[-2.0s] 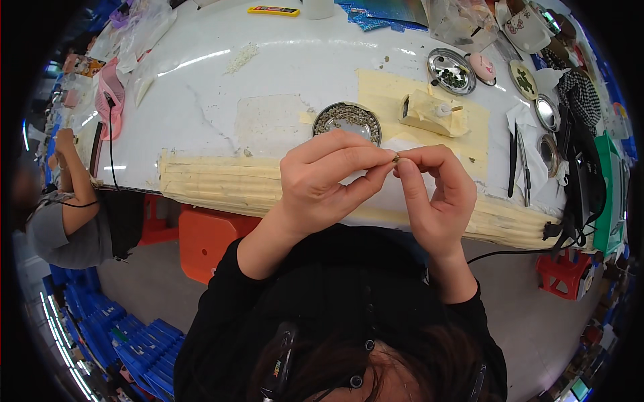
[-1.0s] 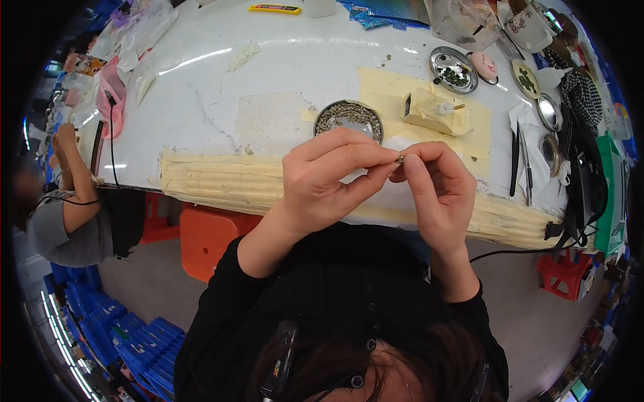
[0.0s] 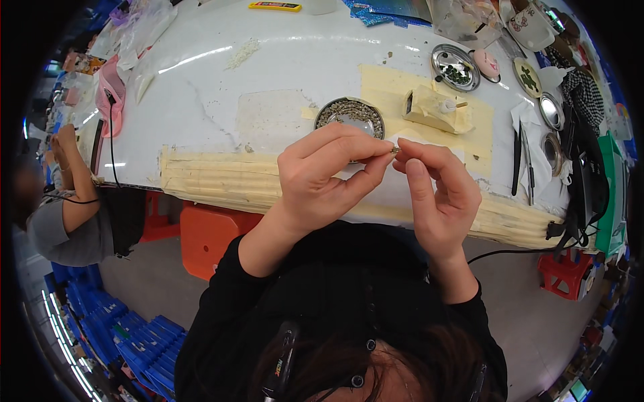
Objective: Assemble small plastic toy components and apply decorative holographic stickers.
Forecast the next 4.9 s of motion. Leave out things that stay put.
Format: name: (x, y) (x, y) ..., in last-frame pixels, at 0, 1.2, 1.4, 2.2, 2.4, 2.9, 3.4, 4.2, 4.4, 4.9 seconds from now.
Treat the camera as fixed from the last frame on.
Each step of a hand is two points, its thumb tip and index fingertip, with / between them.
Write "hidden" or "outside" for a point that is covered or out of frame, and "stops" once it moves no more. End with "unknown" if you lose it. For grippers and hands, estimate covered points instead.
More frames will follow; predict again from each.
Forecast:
tiny olive plastic toy part: (395, 150) (394, 148) (393, 147) (395, 148) (393, 146) (393, 148) (400, 157) (402, 161) (403, 164) (400, 154)
left hand: (381, 152)/(385, 143) (378, 151)/(383, 140) (378, 151)/(382, 140) (379, 151)/(383, 141) (380, 148)/(383, 140) (379, 150)/(383, 141) (383, 158)/(388, 149) (388, 164)/(393, 154) (390, 167)/(395, 157) (382, 156)/(390, 148)
right hand: (404, 162)/(405, 146) (400, 167)/(402, 144) (397, 168)/(400, 143) (411, 166)/(402, 142) (397, 168)/(401, 143) (398, 167)/(400, 142) (408, 166)/(395, 151) (407, 162)/(404, 159) (407, 163)/(401, 162) (403, 160)/(411, 159)

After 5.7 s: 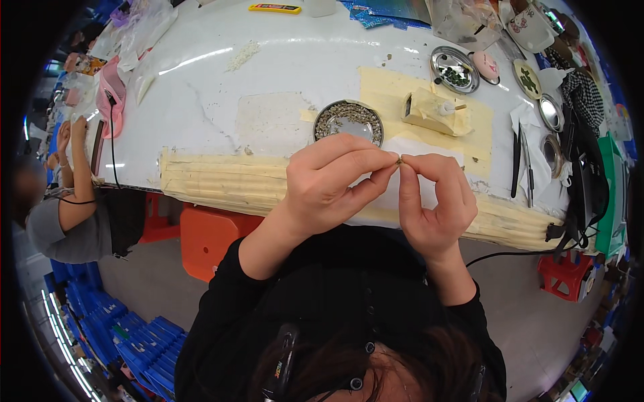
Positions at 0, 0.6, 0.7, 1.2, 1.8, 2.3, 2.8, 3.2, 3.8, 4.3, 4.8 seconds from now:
tiny olive plastic toy part: (399, 160) (400, 163) (398, 161) (400, 169) (400, 168) (400, 162) (399, 177) (401, 169) (399, 165) (401, 179) (311, 102)
left hand: (383, 163)/(390, 154) (384, 167)/(390, 157) (383, 164)/(388, 155) (383, 172)/(390, 161) (383, 172)/(390, 162) (381, 165)/(390, 155) (384, 179)/(392, 167) (383, 173)/(390, 163) (383, 170)/(390, 159) (380, 178)/(389, 170) (300, 116)/(302, 102)
right hand: (406, 163)/(410, 162) (404, 165)/(407, 164) (404, 162)/(409, 161) (404, 171)/(399, 167) (407, 171)/(399, 168) (406, 166)/(408, 163) (406, 178)/(399, 175) (404, 175)/(406, 170) (402, 171)/(406, 166) (410, 174)/(406, 171) (570, 185)/(562, 161)

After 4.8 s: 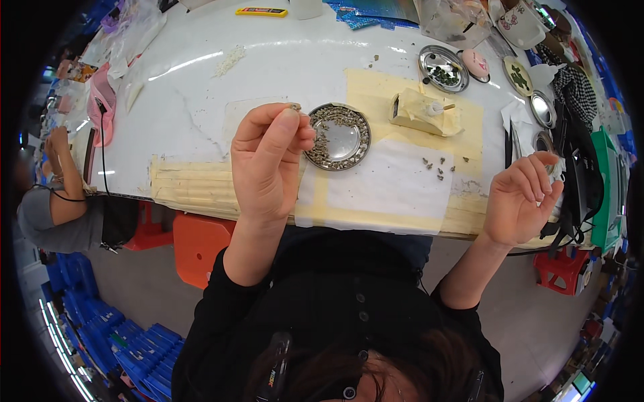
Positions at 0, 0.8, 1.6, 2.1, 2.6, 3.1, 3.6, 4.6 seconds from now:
tiny olive plastic toy part: (295, 107) (380, 153) (391, 161) (412, 181) (405, 171) (401, 164) (401, 167) (404, 169)
left hand: (284, 121)/(286, 107) (369, 158)/(370, 149) (379, 163)/(383, 155) (395, 182)/(405, 175) (388, 176)/(399, 165) (384, 170)/(391, 159) (384, 171)/(392, 160) (384, 175)/(396, 164)
right hand: (564, 181)/(555, 157) (560, 177)/(543, 174) (539, 170)/(517, 171) (414, 187)/(414, 179) (409, 175)/(407, 176) (405, 167)/(410, 164) (400, 173)/(405, 167) (409, 169)/(412, 169)

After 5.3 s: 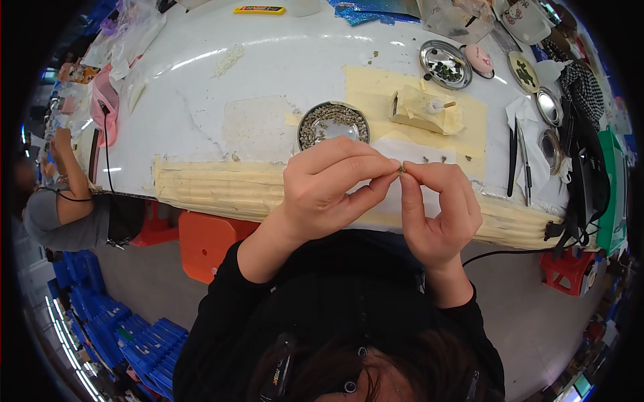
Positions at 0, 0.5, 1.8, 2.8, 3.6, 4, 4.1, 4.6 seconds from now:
tiny olive plastic toy part: (401, 169) (403, 184) (405, 174) hidden hidden hidden hidden hidden
left hand: (384, 173)/(393, 162) (386, 188)/(396, 175) (390, 177)/(396, 166) unknown
right hand: (405, 173)/(412, 166) (409, 182)/(400, 183) (413, 176)/(416, 172) unknown

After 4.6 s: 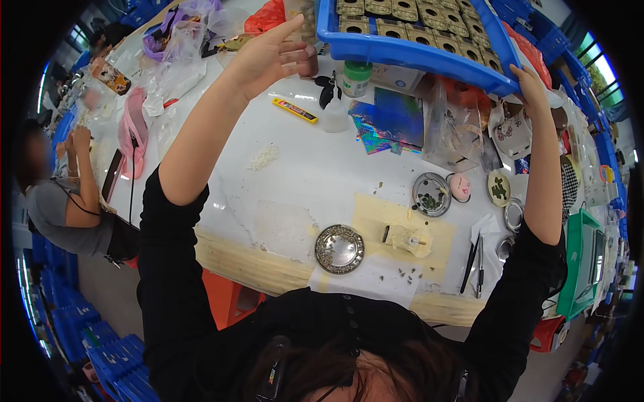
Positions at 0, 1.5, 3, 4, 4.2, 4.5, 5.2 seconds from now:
blue plastic tray of toy bodies: (419, 32) (417, 18) stops
left hand: (299, 20)/(302, 29) (324, 31)/(326, 32) (325, 31)/(327, 35) (294, 30)/(303, 36) (300, 22)/(305, 28) (312, 1)/(308, 9) (302, 10)/(306, 8)
right hand: (510, 64)/(507, 66) (432, 21)/(431, 12) (460, 38)/(455, 41) (460, 57)/(452, 46) (483, 86)/(472, 67) (504, 148)/(494, 115) (511, 260)/(511, 213)

